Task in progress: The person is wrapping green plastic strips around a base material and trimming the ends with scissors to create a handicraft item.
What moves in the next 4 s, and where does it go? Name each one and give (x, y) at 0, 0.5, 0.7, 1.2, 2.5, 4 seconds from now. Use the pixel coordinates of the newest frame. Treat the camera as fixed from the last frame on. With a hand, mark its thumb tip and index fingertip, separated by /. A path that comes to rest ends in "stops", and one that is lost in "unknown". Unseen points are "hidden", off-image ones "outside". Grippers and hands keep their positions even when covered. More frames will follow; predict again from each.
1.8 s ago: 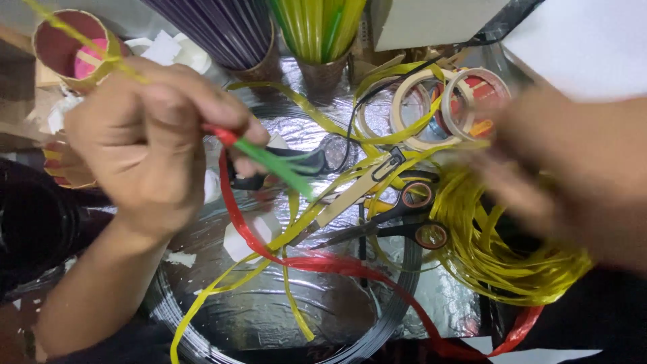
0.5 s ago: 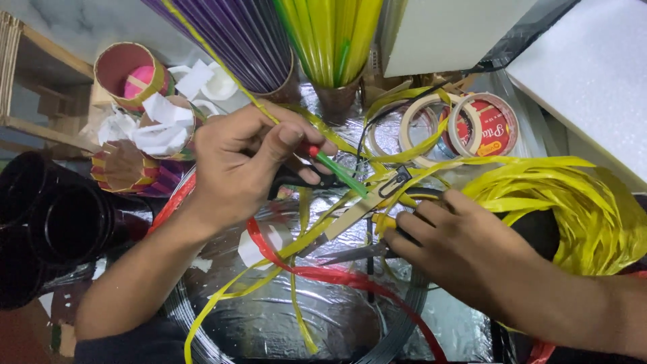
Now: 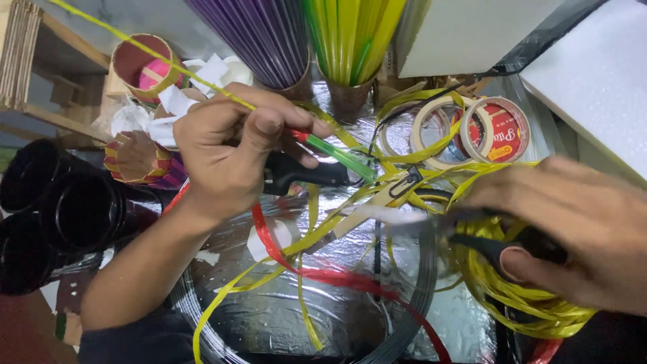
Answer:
yellow-wrapped stem with red band and green straw tip: (293, 132) (268, 118) (275, 120) (279, 121) (288, 119) (316, 144)
black-handled scissors: (445, 224) (434, 208) (437, 208) (398, 225) (411, 207) (420, 214)
left hand: (272, 116)/(300, 127) (237, 96)/(275, 103) (249, 97)/(284, 108) (254, 96)/(282, 109) (270, 92)/(291, 111) (301, 126)/(323, 134)
right hand: (501, 257)/(468, 203) (474, 274)/(443, 212) (480, 283)/(446, 211) (441, 278)/(394, 220) (479, 268)/(416, 215) (467, 277)/(411, 212)

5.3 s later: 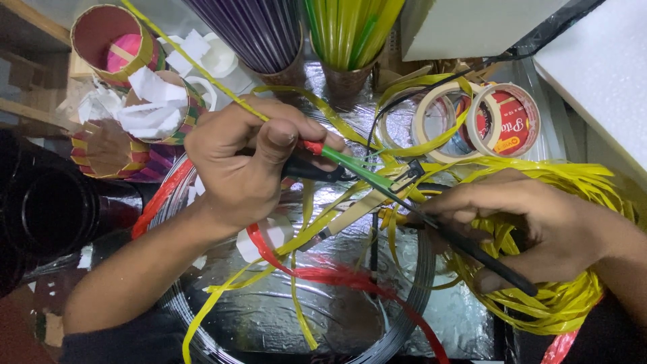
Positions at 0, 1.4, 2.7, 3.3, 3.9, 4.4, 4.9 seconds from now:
yellow-wrapped stem with red band and green straw tip: (308, 146) (290, 126) (285, 124) (306, 137) stops
left hand: (286, 127)/(314, 133) (270, 104)/(298, 113) (263, 101)/(293, 112) (287, 115)/(312, 125) stops
right hand: (475, 284)/(417, 212) (495, 282)/(434, 219) (489, 282)/(434, 224) (482, 284)/(427, 231) (486, 285)/(428, 224) (486, 285)/(431, 213) (475, 281)/(431, 216)

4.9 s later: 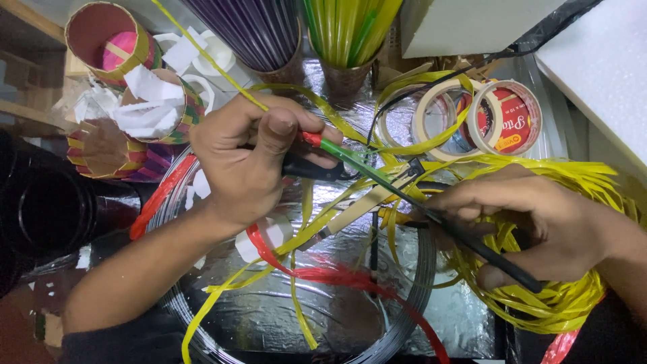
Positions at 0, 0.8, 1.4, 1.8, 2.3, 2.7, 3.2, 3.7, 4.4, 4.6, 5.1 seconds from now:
yellow-wrapped stem with red band and green straw tip: (306, 138) (308, 138) (304, 134) (306, 140) (302, 131) (297, 134) (297, 138) (294, 140) stops
left hand: (287, 117)/(312, 126) (290, 116)/(312, 127) (287, 111)/(307, 123) (292, 118)/(308, 128) (314, 147)/(321, 116) (311, 147)/(313, 129) (316, 149)/(315, 133) (314, 153)/(314, 137) (312, 156)/(312, 139) (312, 156)/(314, 143) (316, 156)/(318, 143)

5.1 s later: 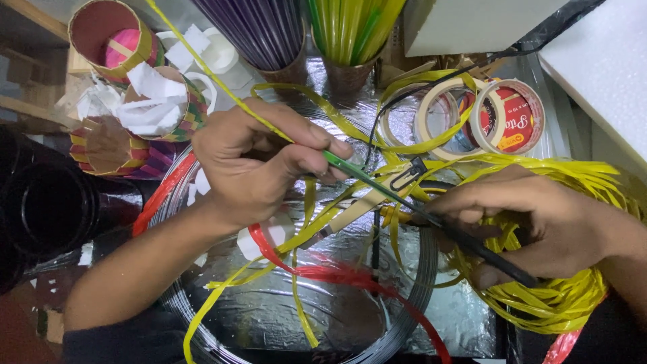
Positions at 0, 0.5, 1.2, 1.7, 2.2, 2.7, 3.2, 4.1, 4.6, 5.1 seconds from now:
yellow-wrapped stem with red band and green straw tip: (296, 143) (298, 144) (297, 147) (291, 149) (290, 152) (291, 153) (289, 152) (285, 151) stops
black-handled scissors: (433, 218) (433, 218) (432, 219) (431, 219) (436, 221) (432, 220) (420, 213) (411, 196) (414, 194) (414, 192)
left hand: (320, 154)/(321, 141) (320, 154)/(321, 144) (320, 160)/(324, 147) (316, 162)/(324, 147) (318, 166)/(322, 151) (321, 165)/(323, 156) (324, 162)/(322, 151) (320, 168)/(313, 149) (318, 167)/(311, 151) (322, 172)/(312, 151)
right hand: (470, 282)/(424, 220) (471, 285)/(429, 223) (474, 292)/(428, 214) (474, 286)/(437, 214) (481, 292)/(429, 218) (472, 284)/(426, 215) (456, 273)/(428, 212) (448, 226)/(421, 180) (454, 220)/(425, 176) (452, 215)/(424, 174)

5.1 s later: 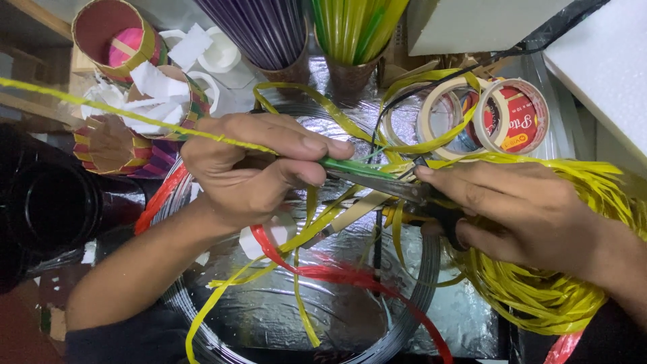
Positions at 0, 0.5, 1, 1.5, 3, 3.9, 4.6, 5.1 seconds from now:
yellow-wrapped stem with red band and green straw tip: (285, 155) (286, 155) (285, 159) (284, 156) (297, 178) (254, 128) (285, 147) (295, 155)
black-handled scissors: (417, 192) (416, 196) (421, 194) (418, 196) (490, 188) (425, 224) (426, 227) (423, 223)
left hand: (325, 172)/(314, 151) (326, 170)/(314, 155) (324, 173)/(312, 157) (324, 171)/(311, 158) (329, 200)/(305, 169) (231, 133)/(251, 109) (288, 158)/(287, 136) (300, 169)/(300, 144)
right hand: (455, 216)/(426, 174) (456, 224)/(425, 176) (460, 218)/(430, 176) (457, 221)/(429, 175) (451, 253)/(464, 186) (451, 290)/(430, 227) (453, 297)/(426, 224) (448, 287)/(421, 221)

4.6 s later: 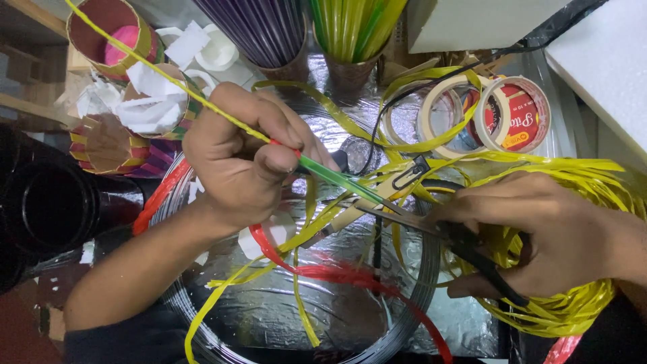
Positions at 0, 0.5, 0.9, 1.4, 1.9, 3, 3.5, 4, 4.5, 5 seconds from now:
yellow-wrapped stem with red band and green straw tip: (283, 147) (293, 154) (295, 159) (296, 162) (295, 164) (298, 173) (298, 172) (298, 172) (298, 174) (298, 177)
black-handled scissors: (427, 226) (423, 223) (417, 217) stops
left hand: (286, 158)/(284, 135) (298, 169)/(298, 143) (293, 164)/(297, 148) (294, 166)/(300, 153) (293, 172)/(300, 158) (302, 180)/(307, 165) (304, 182)/(305, 163) (302, 184)/(307, 162) (304, 184)/(308, 165) (302, 187)/(309, 169)
right hand: (454, 297)/(426, 223) (449, 286)/(421, 220) (438, 249)/(423, 204) (437, 245)/(423, 202) (434, 243)/(422, 200) (452, 234)/(420, 201) (463, 233)/(424, 200) (443, 238)/(421, 198) (442, 236)/(419, 201) (447, 230)/(422, 202)

